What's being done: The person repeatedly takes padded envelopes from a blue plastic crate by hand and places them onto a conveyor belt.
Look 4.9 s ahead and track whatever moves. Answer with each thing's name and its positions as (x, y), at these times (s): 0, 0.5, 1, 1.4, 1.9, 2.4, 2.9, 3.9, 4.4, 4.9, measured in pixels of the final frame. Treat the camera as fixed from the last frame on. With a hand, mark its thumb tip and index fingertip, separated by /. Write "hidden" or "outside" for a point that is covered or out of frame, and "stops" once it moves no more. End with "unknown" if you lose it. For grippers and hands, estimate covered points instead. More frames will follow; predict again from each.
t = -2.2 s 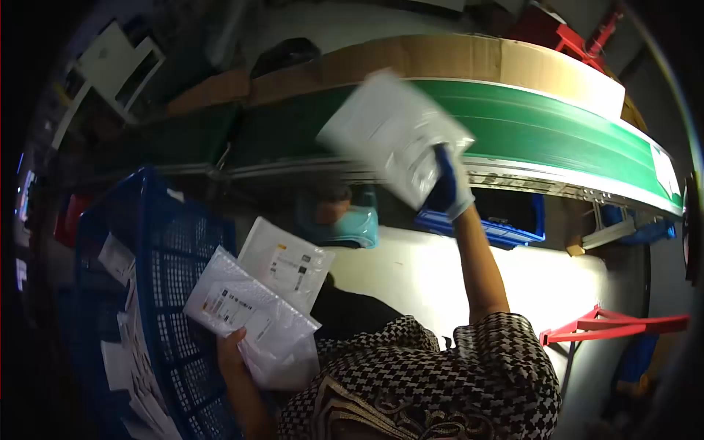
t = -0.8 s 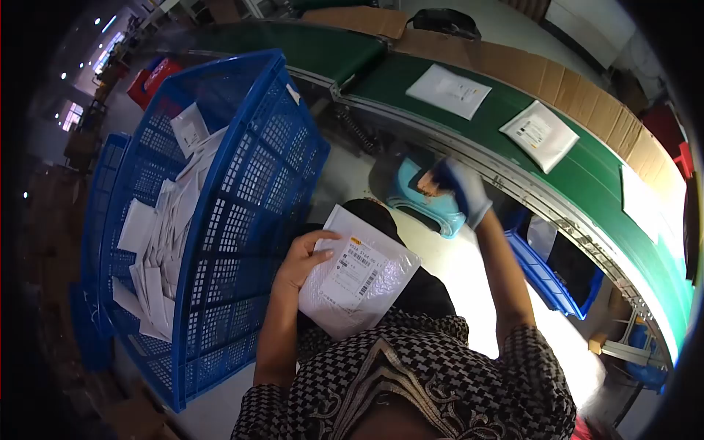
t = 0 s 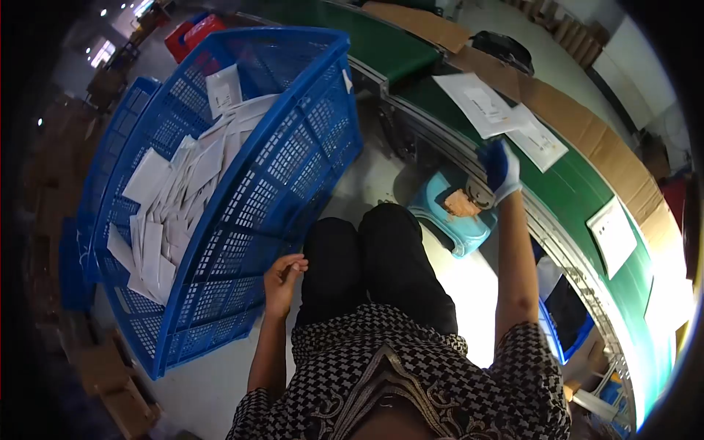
white padded envelope: (475, 102) (416, 93) (416, 93) (416, 93) (416, 93) (416, 93) hidden hidden hidden hidden
white padded envelope: hidden (207, 166) (207, 166) (207, 166) (208, 162) (196, 166) (207, 166) (370, 224) (561, 187) (600, 215)
white padded envelope: hidden hidden hidden hidden hidden hidden hidden hidden (414, 243) (459, 187)
white padded envelope: hidden hidden hidden hidden hidden hidden hidden (382, 344) (404, 331) (395, 295)
left hand: (298, 266)/(302, 257) (205, 239)/(207, 226) (216, 196)/(209, 168) (210, 198)/(203, 170) (208, 187)/(204, 172) (198, 197)/(197, 183) (205, 195)/(202, 180) (307, 265)/(314, 220) (356, 247)/(355, 216) (356, 238)/(357, 211)
right hand: (487, 151)/(487, 145) (297, 201)/(297, 207) (276, 225)/(282, 220) (276, 224)/(282, 217) (271, 225)/(279, 220) (280, 223)/(291, 221) (282, 222)/(294, 220) (427, 229)/(416, 218) (587, 210)/(579, 208) (517, 186)/(510, 182)

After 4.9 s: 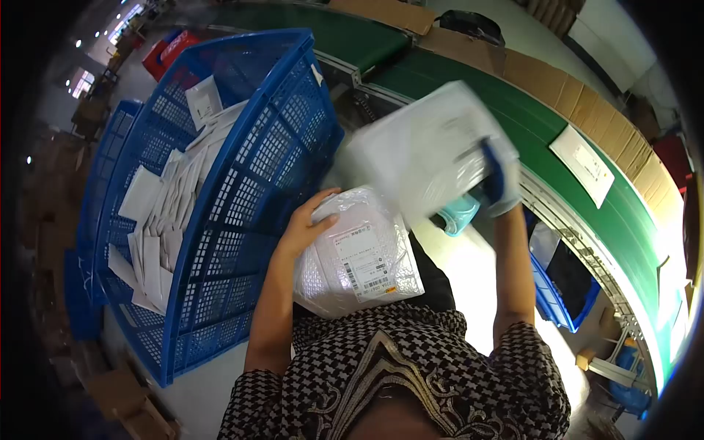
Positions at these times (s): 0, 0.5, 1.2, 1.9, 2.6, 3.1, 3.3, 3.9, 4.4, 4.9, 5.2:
white padded envelope: (427, 154) (509, 115) (509, 115) (509, 115) hidden hidden hidden hidden hidden hidden hidden
white padded envelope: (357, 253) (341, 250) (458, 113) (458, 113) (458, 113) hidden hidden hidden hidden hidden hidden
white padded envelope: hidden hidden (331, 240) (443, 49) (439, 97) (439, 97) hidden hidden hidden hidden hidden
white padded envelope: hidden hidden hidden hidden hidden hidden hidden hidden (123, 173) (110, 355) (356, 303)
left hand: (335, 219)/(334, 193) (331, 220)/(329, 194) (324, 211)/(323, 186) (311, 217)/(314, 209) (218, 223)/(217, 211) (170, 202)/(169, 194) (170, 197)/(168, 186) (169, 195)/(168, 194) (144, 201)/(137, 191) (112, 245)/(110, 200) (330, 215)/(324, 202)
right hand: (489, 148)/(482, 145) (392, 219)/(396, 224) (392, 221)/(386, 220) (495, 80)/(495, 69) (291, 202)/(301, 201) (272, 206)/(276, 202) (280, 210)/(279, 204) (301, 218)/(298, 211) (318, 216)/(321, 213) (349, 201)/(338, 210) (434, 217)/(432, 207)

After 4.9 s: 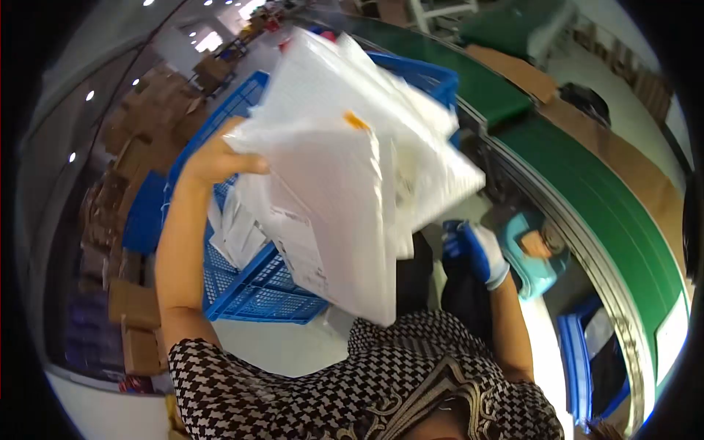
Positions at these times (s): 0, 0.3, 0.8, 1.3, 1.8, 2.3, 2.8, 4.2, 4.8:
white padded envelope: (324, 214) (457, 295) (456, 281) (652, 278) (652, 278) (652, 278) (652, 278) hidden hidden
white padded envelope: hidden hidden hidden (472, 267) (614, 231) (614, 231) (614, 231) hidden hidden
white padded envelope: hidden hidden hidden hidden (453, 284) (503, 266) (602, 192) stops
white padded envelope: hidden hidden hidden hidden hidden (418, 272) (439, 272) (609, 207) (609, 207)
white padded envelope: hidden (475, 221) (472, 221) (478, 219) (483, 218) (471, 212) (479, 217) (565, 167) (565, 167)
white padded envelope: hidden hidden hidden hidden hidden hidden hidden (444, 265) (487, 224)
white padded envelope: hidden hidden (367, 239) (368, 237) (368, 236) (366, 240) (371, 237) (375, 249) (408, 286)
left hand: (266, 172)/(275, 140) (440, 236)/(437, 224) (444, 250)/(439, 229) (443, 251)/(441, 228) (441, 247)/(441, 231) (441, 245)/(437, 233) (436, 249)/(438, 236) (441, 245)/(444, 214) (435, 248)/(442, 240)
right hand: (464, 227)/(451, 232) (521, 265)/(522, 258) (500, 281)/(504, 275) (508, 287)/(508, 296) (611, 309)/(608, 305) (562, 268)/(561, 264) (471, 258)/(480, 237) (547, 217)/(541, 220) (538, 212)/(536, 221)

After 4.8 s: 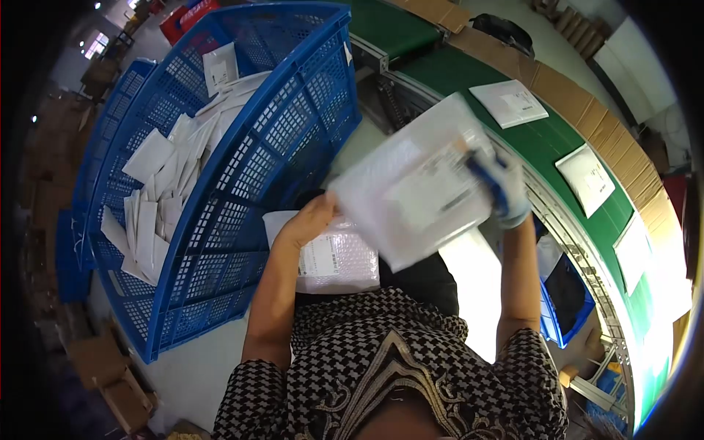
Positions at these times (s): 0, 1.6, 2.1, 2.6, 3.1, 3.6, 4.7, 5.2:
white padded envelope: (412, 181) (531, 120) (531, 120) (531, 120) hidden hidden hidden hidden
white padded envelope: (330, 257) (489, 90) (489, 90) (489, 90) (489, 90) hidden hidden hidden
left hand: (348, 213)/(355, 201) (334, 227)/(336, 218) (482, 379)/(461, 377) (302, 408)/(322, 385) (168, 178)/(166, 166) (193, 179)/(181, 163) (186, 178)/(180, 168) (162, 147)/(160, 129)
right hand: (474, 154)/(471, 163) (445, 132)/(440, 131) (341, 180)/(337, 182) (327, 184)/(326, 190) (309, 172)/(314, 174) (309, 192)/(307, 186) (307, 194)/(303, 188) (322, 193)/(321, 191)

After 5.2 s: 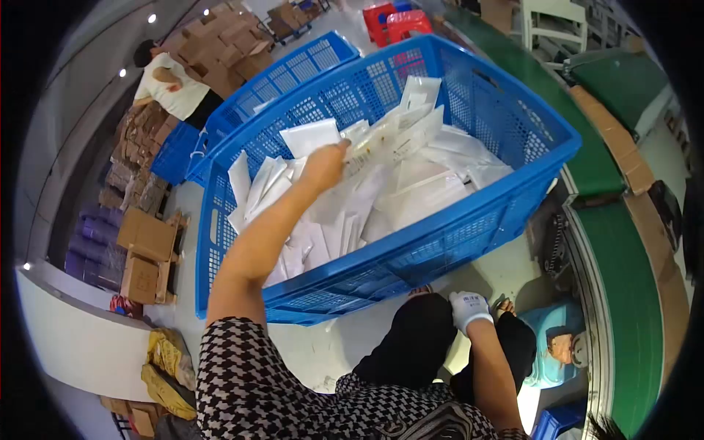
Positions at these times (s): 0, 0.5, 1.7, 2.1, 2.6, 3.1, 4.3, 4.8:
white padded envelope: (416, 132) (578, 365) hidden hidden hidden hidden hidden hidden
white padded envelope: hidden (561, 108) (510, 416) (552, 426) (636, 380) stops
white padded envelope: (380, 141) (487, 172) outside outside outside (600, 402) hidden hidden
white padded envelope: (352, 187) (344, 305) (441, 387) (437, 392) (438, 391) (439, 391) (609, 414) (609, 414)
left hand: (338, 164)/(345, 145) (303, 300)/(309, 188) (444, 375)/(467, 343) (447, 378)/(470, 352) (448, 378)/(468, 353) (447, 377)/(464, 358) outside outside
right hand: (458, 309)/(459, 305) (519, 336)/(506, 323) (607, 409)/(606, 397) (585, 423)/(581, 416) (531, 392)/(525, 385) (627, 408)/(624, 405) (579, 367)/(578, 361) (545, 372)/(540, 363)

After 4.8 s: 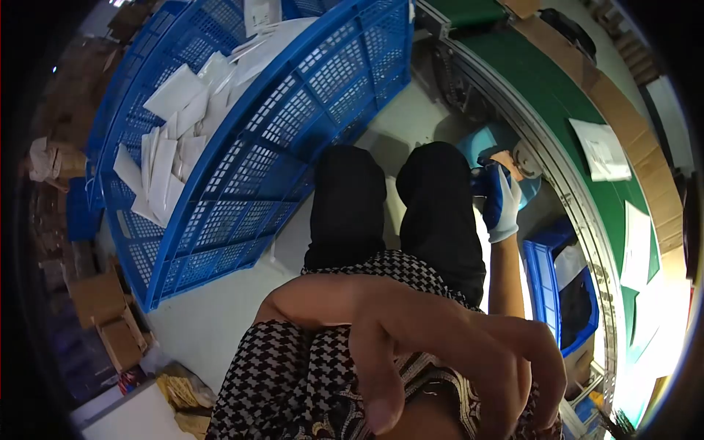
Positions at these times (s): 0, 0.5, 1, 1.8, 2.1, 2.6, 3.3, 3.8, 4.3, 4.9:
white padded envelope: hidden hidden hidden hidden hidden (188, 187) (202, 185) (201, 181) (197, 179) (153, 95)
left hand: outside (155, 316)/(235, 316) (186, 184)/(185, 159) (222, 147)/(226, 131) (233, 173)/(253, 163) (183, 203)/(174, 183) (201, 212)/(191, 183) (199, 208)/(196, 176) (191, 198)/(188, 189) (124, 163)/(120, 139)
right hand: (493, 167)/(481, 162) (374, 104)/(363, 109) (354, 149)/(357, 145) (356, 153)/(350, 149) (351, 153)/(346, 150) (359, 148)/(358, 146) unknown

